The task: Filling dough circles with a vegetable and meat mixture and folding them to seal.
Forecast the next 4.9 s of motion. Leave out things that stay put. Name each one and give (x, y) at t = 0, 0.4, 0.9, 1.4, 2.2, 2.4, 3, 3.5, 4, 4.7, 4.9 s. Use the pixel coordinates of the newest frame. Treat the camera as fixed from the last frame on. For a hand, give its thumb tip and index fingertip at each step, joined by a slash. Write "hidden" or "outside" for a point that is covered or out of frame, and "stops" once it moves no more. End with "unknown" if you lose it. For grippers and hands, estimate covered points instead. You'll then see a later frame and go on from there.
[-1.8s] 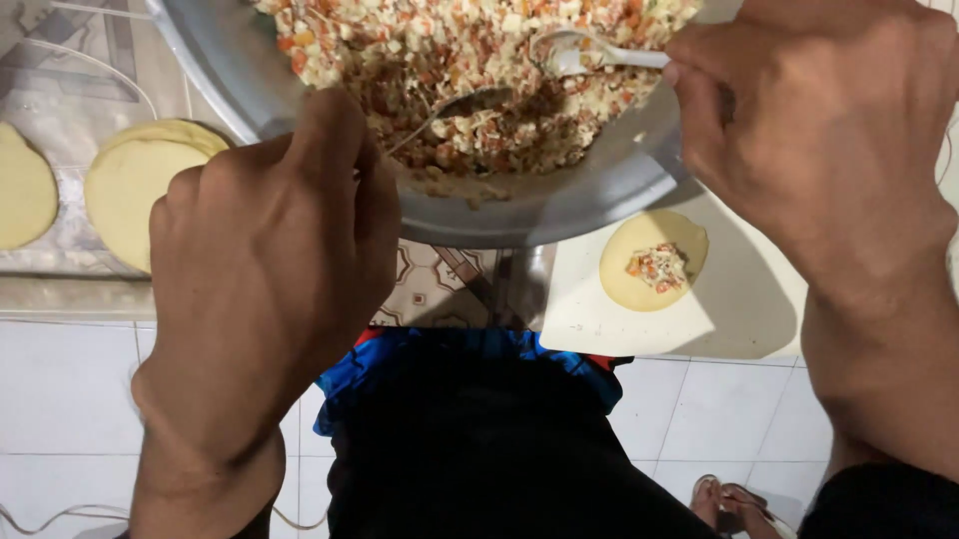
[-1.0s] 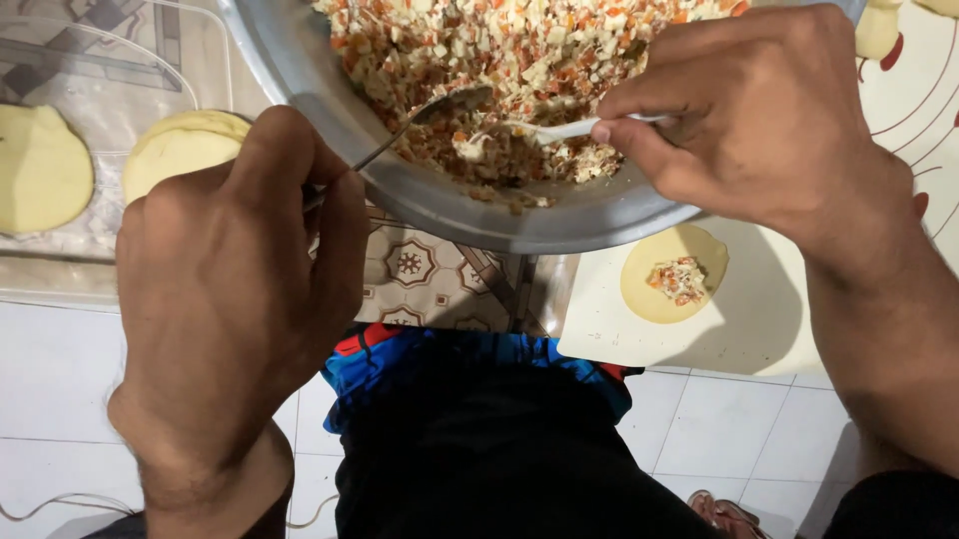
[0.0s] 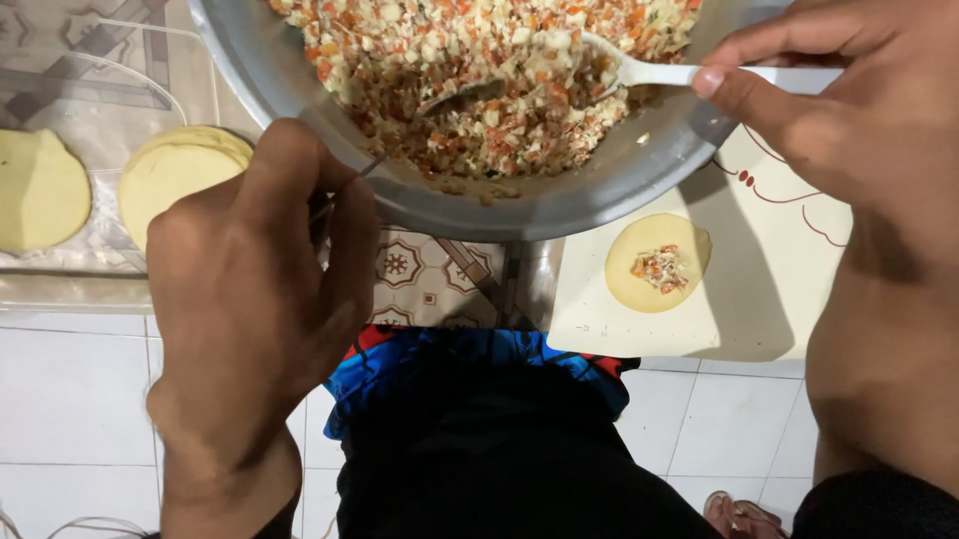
metal spoon: (411, 126) (506, 147) (417, 151) (537, 213) (675, 284) (673, 283) (662, 272) (664, 269) (663, 267) (674, 270) (667, 279)
white plastic spoon: (674, 75) (686, 102) (705, 107) (806, 279) (767, 303) (769, 301) (787, 297) (763, 314) (771, 325) (751, 320) (758, 323)
left hand: (358, 187)/(329, 212) (434, 191)/(413, 200) (345, 189)/(331, 207) (553, 288)/(546, 297) (617, 302)/(603, 302) (617, 301)/(603, 303) (606, 290)/(600, 281) (611, 290)/(598, 285) (613, 288)/(602, 280) (623, 289)/(611, 280) (620, 295)/(610, 283)
right hand: (693, 61)/(708, 66) (708, 90)/(726, 90) (721, 100)/(737, 98) (814, 275)/(819, 263) (767, 306)/(775, 304) (764, 304)/(774, 301) (781, 304)/(792, 303) (758, 321)/(769, 317) (769, 340)/(784, 334) (750, 334)/(768, 329) (759, 337)/(776, 332)

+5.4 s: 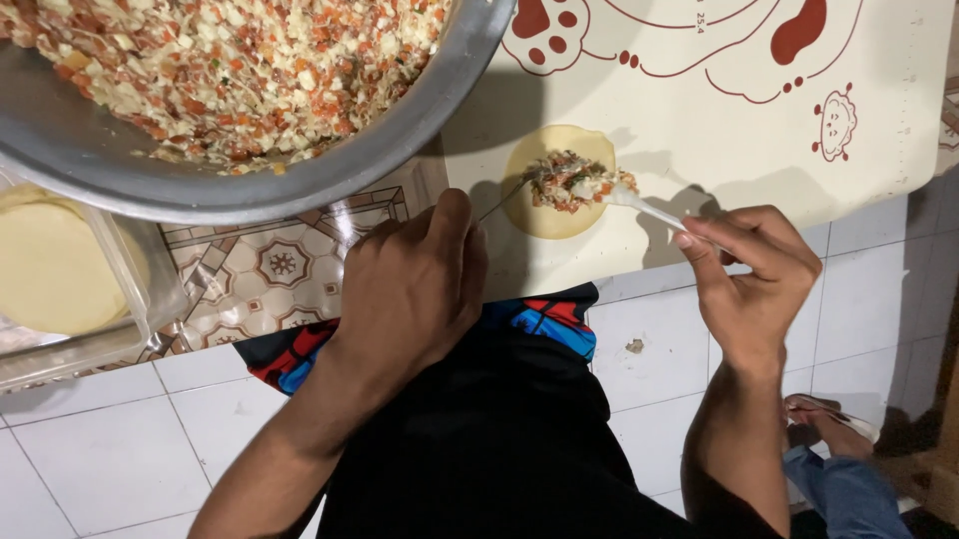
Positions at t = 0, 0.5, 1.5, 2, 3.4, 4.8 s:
metal spoon: (506, 196) (519, 203) (505, 182) (510, 182) (200, 131) (200, 131)
white plastic spoon: (655, 213) (641, 228) (663, 212) (684, 204) (347, 69) (347, 69)
left hand: (474, 234)/(455, 236) (486, 241)/(472, 228) (467, 224)/(450, 220) (466, 230)/(443, 237) (254, 228)/(244, 223) (524, 219)/(516, 225)
right hand: (675, 228)/(688, 218) (664, 244)/(676, 235) (679, 224)/(688, 212) (703, 221)/(716, 208) (495, 123)/(491, 82) (558, 249)/(556, 256)

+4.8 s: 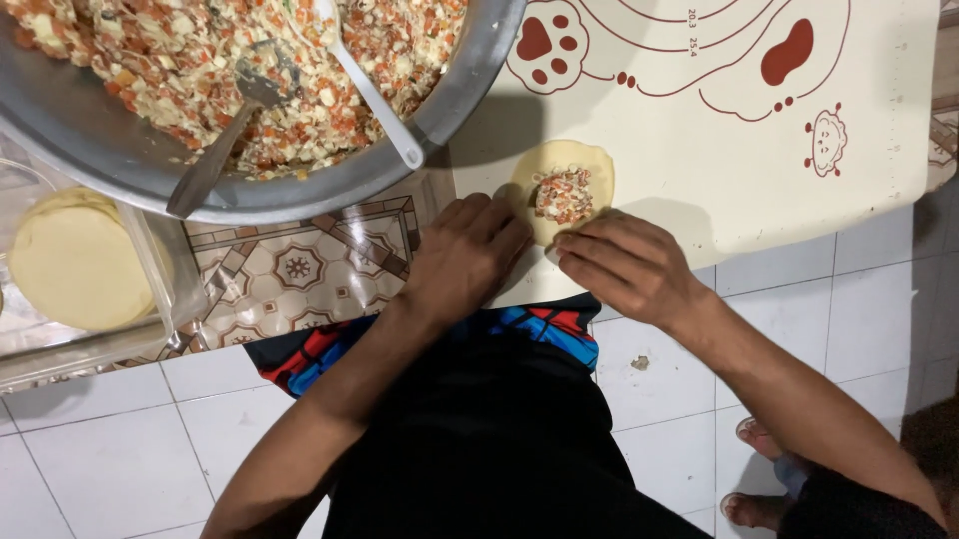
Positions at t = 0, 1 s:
left hand: (527, 226)/(520, 231) (543, 233)/(536, 242)

